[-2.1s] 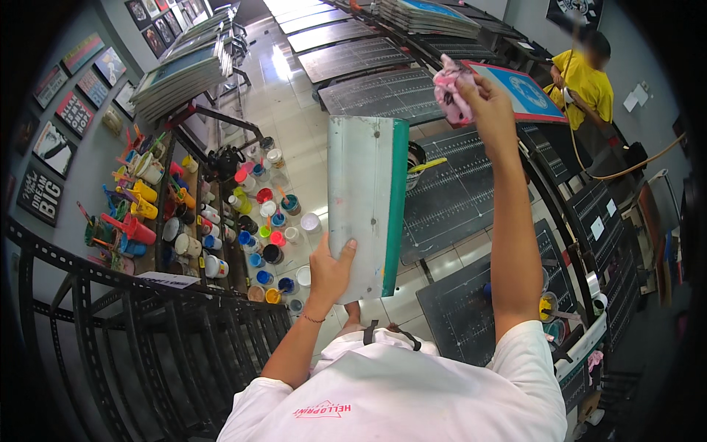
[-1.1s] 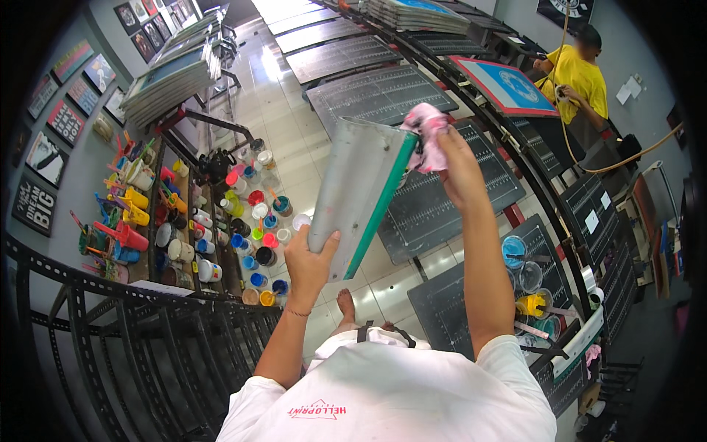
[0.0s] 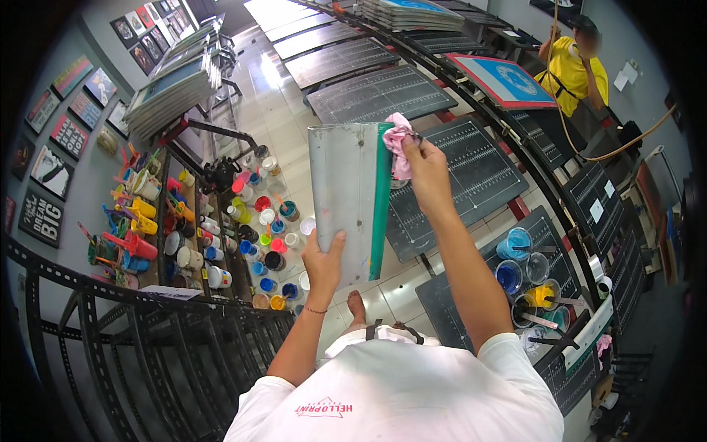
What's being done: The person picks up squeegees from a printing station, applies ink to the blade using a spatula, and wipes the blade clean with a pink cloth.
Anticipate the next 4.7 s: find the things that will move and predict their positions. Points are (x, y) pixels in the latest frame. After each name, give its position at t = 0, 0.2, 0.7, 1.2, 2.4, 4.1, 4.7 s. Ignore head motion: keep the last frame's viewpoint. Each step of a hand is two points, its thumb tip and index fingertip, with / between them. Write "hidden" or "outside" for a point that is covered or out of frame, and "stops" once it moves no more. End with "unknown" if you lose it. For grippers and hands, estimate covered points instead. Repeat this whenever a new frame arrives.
aluminum squeegee with green blade: (349, 199) (347, 195) (319, 167) (284, 166) (334, 217) (282, 182) (298, 173)
ink-stained pink cloth: (399, 146) (387, 175) (372, 186) (413, 203) (384, 162) (361, 230) (350, 207)
left hand: (341, 232)/(329, 226) (341, 226)/(329, 221) (314, 190)/(313, 188) (275, 168)/(297, 164) (316, 210)/(337, 210) (281, 196)/(271, 193) (299, 189)/(284, 187)
right hand: (405, 138)/(393, 145) (386, 166)/(385, 170) (369, 186)/(372, 191) (416, 203)/(423, 192) (380, 182)/(379, 154) (383, 239)/(376, 221) (367, 212)/(358, 193)

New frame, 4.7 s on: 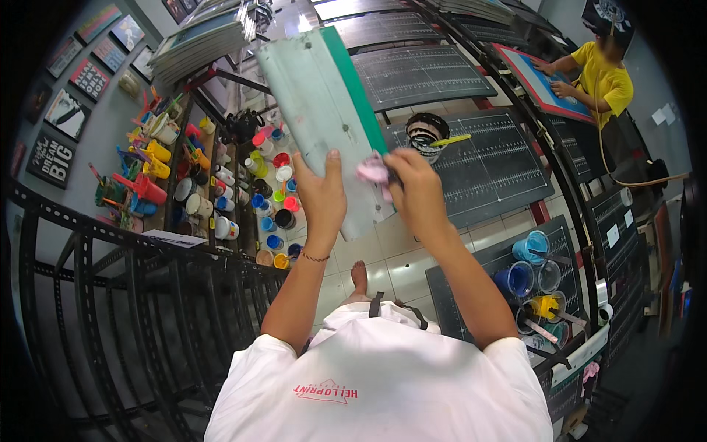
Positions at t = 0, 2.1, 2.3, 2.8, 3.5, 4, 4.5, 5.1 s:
aluminum squeegee with green blade: (327, 128) (374, 165) (374, 168) (365, 152) (362, 182) (352, 158) (343, 131) (366, 145)
ink-stained pink cloth: (377, 173) (399, 69) (399, 64) (424, 155) (406, 214) (419, 167) (389, 208) (394, 165)
left hand: (326, 145)/(310, 141) (367, 193)/(355, 181) (363, 196)/(350, 184) (333, 190)/(318, 172) (337, 174)/(347, 166) (337, 172)/(340, 172) (337, 151)/(338, 155) (354, 170)/(347, 169)
right hand: (393, 181)/(387, 159) (422, 75)/(413, 53) (420, 66)/(417, 46) (421, 156)/(415, 140) (420, 213)/(407, 199) (422, 172)/(427, 152) (408, 209)/(400, 185) (415, 173)/(408, 150)

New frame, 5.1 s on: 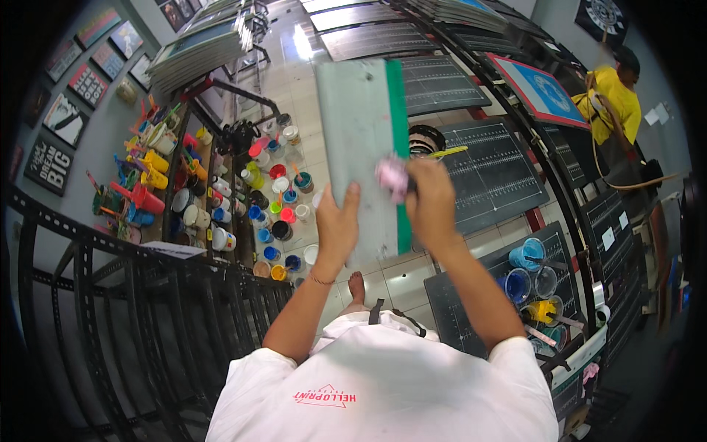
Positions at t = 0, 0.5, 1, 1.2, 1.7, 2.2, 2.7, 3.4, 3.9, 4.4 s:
aluminum squeegee with green blade: (366, 159) (368, 183) (348, 196) (358, 197) (345, 161) (294, 147) (324, 180) (342, 169) (333, 184) (335, 155)
ink-stained pink cloth: (393, 178) (413, 85) (422, 124) (403, 129) (388, 108) (400, 232) (421, 182) (471, 182) (464, 227) (364, 246)
left hand: (354, 183)/(347, 182) (360, 220)/(345, 211) (336, 237)/(321, 232) (335, 238)/(318, 231) (336, 195)/(331, 187) (272, 156)/(289, 148) (304, 181)/(319, 171) (315, 181)/(326, 170) (338, 202)/(358, 205) (318, 171)/(354, 174)
right hand: (413, 186)/(407, 164) (411, 88)/(426, 94) (423, 130)/(429, 124) (413, 139)/(418, 130) (395, 124)/(393, 98) (407, 238)/(404, 217) (416, 191)/(425, 167) (458, 191)/(469, 182) (462, 227)/(460, 218) (367, 260)/(368, 233)

